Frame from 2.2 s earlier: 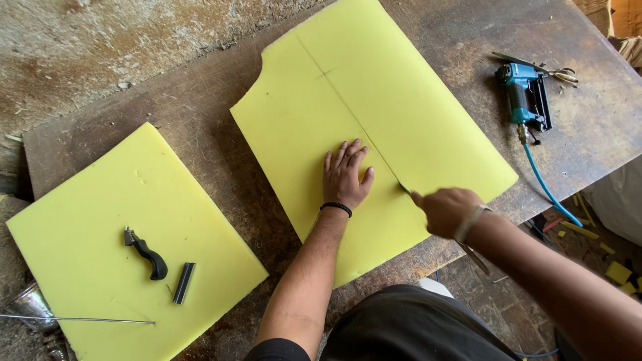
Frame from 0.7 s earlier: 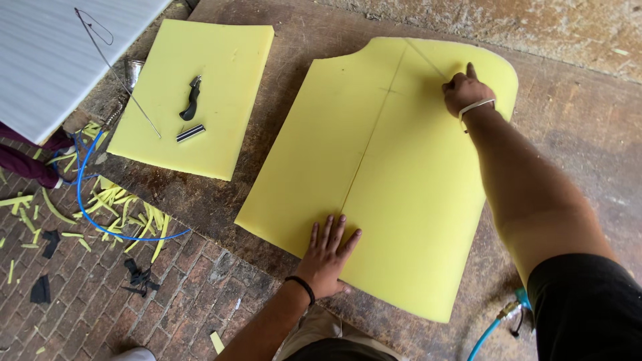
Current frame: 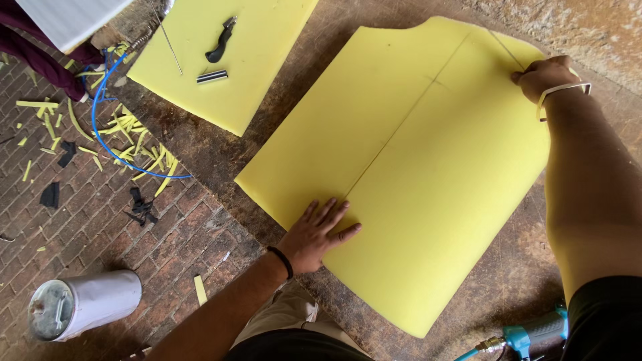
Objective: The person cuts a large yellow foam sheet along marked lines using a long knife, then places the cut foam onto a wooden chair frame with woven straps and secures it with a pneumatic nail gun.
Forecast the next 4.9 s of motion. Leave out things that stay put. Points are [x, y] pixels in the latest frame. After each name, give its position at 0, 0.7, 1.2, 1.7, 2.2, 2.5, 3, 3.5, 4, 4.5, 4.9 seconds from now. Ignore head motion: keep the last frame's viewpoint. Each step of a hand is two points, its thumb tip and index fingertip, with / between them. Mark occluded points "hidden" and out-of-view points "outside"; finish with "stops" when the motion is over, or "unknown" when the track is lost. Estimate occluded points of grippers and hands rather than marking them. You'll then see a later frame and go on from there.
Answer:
wooden chair frame padded with yellow foam: [401, 165] [416, 152] [413, 156] [413, 131] [350, 159] [342, 151] stops
long flat steel knife blade: [520, 65] [563, 170] [473, 243] [471, 173] [373, 226] [379, 177] [368, 154] [376, 145] [371, 167] [366, 174] [360, 183]
left hand: [322, 251]/[360, 225] [341, 230]/[346, 176] [307, 142]/[342, 123] [364, 197]/[355, 157] [277, 174]/[271, 150] [347, 137]/[357, 112] [364, 124]/[374, 104] [364, 121]/[377, 100] stops
right hand: [514, 75]/[528, 80] [543, 184]/[557, 194] [463, 261]/[467, 261] [470, 187]/[488, 171] [357, 235]/[373, 239] [368, 173]/[372, 180] [364, 153]/[386, 128] [375, 134]/[392, 114] [374, 149]/[387, 129] [366, 157]/[376, 135] [361, 167]/[369, 142]

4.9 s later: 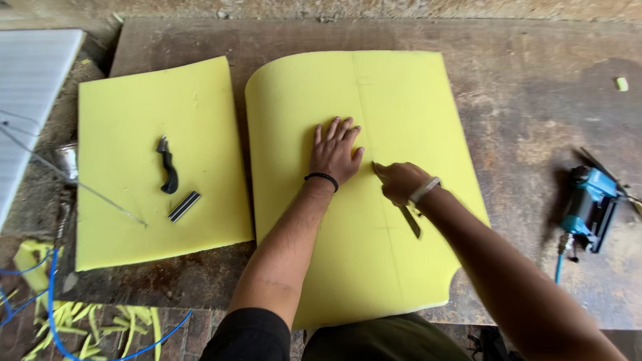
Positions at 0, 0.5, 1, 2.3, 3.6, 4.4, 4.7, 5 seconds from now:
long flat steel knife blade: [397, 201] [407, 216] [410, 217] [420, 216] [418, 162] [379, 140] [367, 103] [361, 99]
left hand: [359, 149]/[354, 128] [356, 147]/[352, 124] [360, 144]/[355, 122] [361, 141]/[357, 118] [357, 156]/[361, 151] [353, 152]/[348, 134] [347, 132]/[332, 94] [340, 130]/[331, 94]
right hand: [392, 188]/[374, 165] [394, 200]/[377, 181] [399, 211]/[386, 197] [405, 218]/[393, 213] [411, 163]/[410, 160] [367, 146]/[379, 140] [351, 116]/[371, 104] [349, 118]/[369, 99]

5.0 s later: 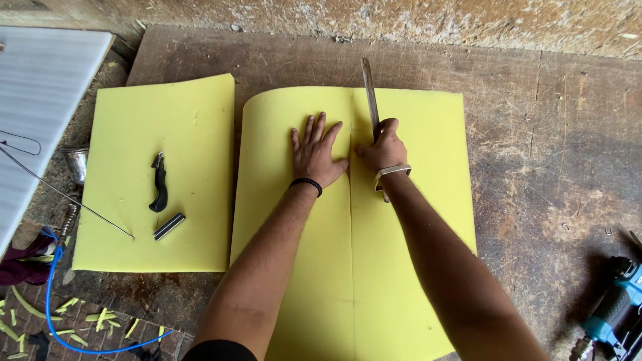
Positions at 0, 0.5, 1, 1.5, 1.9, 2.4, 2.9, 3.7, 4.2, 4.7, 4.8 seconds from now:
long flat steel knife blade: [375, 128] [379, 126] [381, 124] [386, 151] [396, 208] [392, 214] [390, 217] [390, 216] [396, 218] [399, 229] [400, 233]
left hand: [343, 163]/[338, 121] [348, 157]/[337, 103] [349, 142]/[343, 100] [339, 199]/[340, 156] [349, 243]/[335, 201] [347, 268]/[330, 211] [346, 265]/[331, 212] [348, 276]/[335, 227] [320, 224]/[296, 193] [319, 221]/[295, 182] [322, 223]/[298, 180]
right hand: [358, 149]/[385, 128] [357, 144]/[385, 126] [361, 139]/[386, 125] [368, 162]/[392, 146] [374, 227]/[401, 209] [372, 233]/[397, 214] [373, 233]/[395, 216] [378, 232]/[395, 218] [384, 234]/[400, 221] [385, 245]/[404, 235] [388, 249]/[405, 238]

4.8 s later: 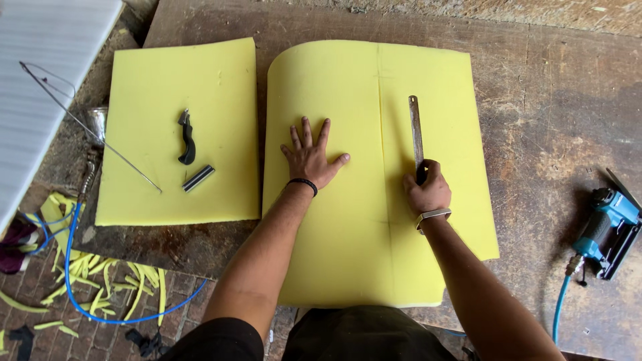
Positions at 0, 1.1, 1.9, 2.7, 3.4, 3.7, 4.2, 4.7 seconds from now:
long flat steel knife blade: [418, 162] [435, 173] [449, 185] [503, 218] [488, 199] [475, 189] [461, 187] [461, 187]
left hand: [347, 157]/[325, 120] [360, 200]/[336, 173] [359, 202]/[337, 176] [358, 205]/[335, 178] [355, 204]/[328, 179] [353, 210]/[328, 184] [329, 166]/[308, 140] [359, 145]/[334, 112]
right hand: [409, 177]/[423, 167] [429, 188]/[431, 179] [445, 196]/[443, 187] [496, 210]/[494, 205] [471, 210]/[484, 205] [463, 202]/[473, 195] [387, 196]/[402, 165] [388, 196]/[401, 169]

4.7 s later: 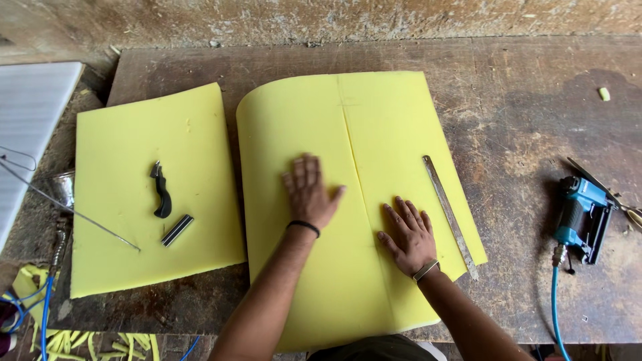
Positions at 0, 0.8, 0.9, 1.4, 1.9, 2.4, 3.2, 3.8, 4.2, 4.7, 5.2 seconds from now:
wooden chair frame padded with yellow foam: [353, 206] [353, 206] [353, 206] [353, 206] [353, 206] [353, 206] [357, 197] [372, 161] [519, 161] [520, 159] [478, 125]
long flat steel knife blade: [450, 216] [450, 216] [450, 216] [450, 216] [450, 216] [449, 209] [544, 213] stops
left hand: [342, 186]/[313, 156] [341, 159]/[352, 159] [341, 158]/[350, 160] [356, 152]/[309, 116] [353, 156]/[312, 119] [324, 202]/[301, 176] [248, 240]/[249, 247] [345, 233]/[314, 165] [467, 217]/[445, 163] [392, 180]/[362, 188] [398, 255]/[394, 238]
right hand: [379, 235]/[387, 205] [364, 198]/[370, 176] [355, 196]/[363, 172] [345, 192]/[353, 172] [359, 189]/[364, 168] [443, 208]/[449, 194] [436, 205]/[463, 185] [447, 151]/[405, 157] outside/[613, 89] [628, 152]/outside [595, 86]/[635, 27]

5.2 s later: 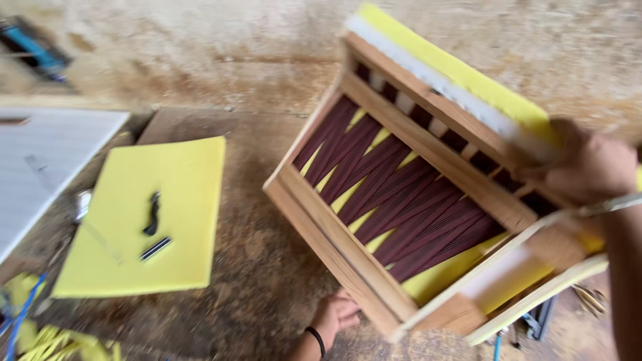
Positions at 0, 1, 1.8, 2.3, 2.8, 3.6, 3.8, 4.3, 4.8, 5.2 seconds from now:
wooden chair frame padded with yellow foam: [431, 191] [365, 231] [348, 232] [344, 237] stops
left hand: [352, 300]/[354, 284] [277, 319]/[285, 310] [264, 340]/[271, 334] [284, 344]/[276, 329] [311, 263]/[305, 240] [332, 245]/[335, 229] [327, 246]/[334, 224] [326, 249]/[329, 232] [326, 249]/[329, 233] [323, 246]/[325, 237]
right hand: [514, 171]/[546, 130] [290, 315]/[302, 280] [309, 342]/[316, 305] outside/[324, 335] [323, 339]/[337, 318] [323, 307]/[333, 325] [333, 292]/[336, 292] [330, 237]/[350, 217] [344, 238]/[336, 228] [344, 236]/[343, 232]

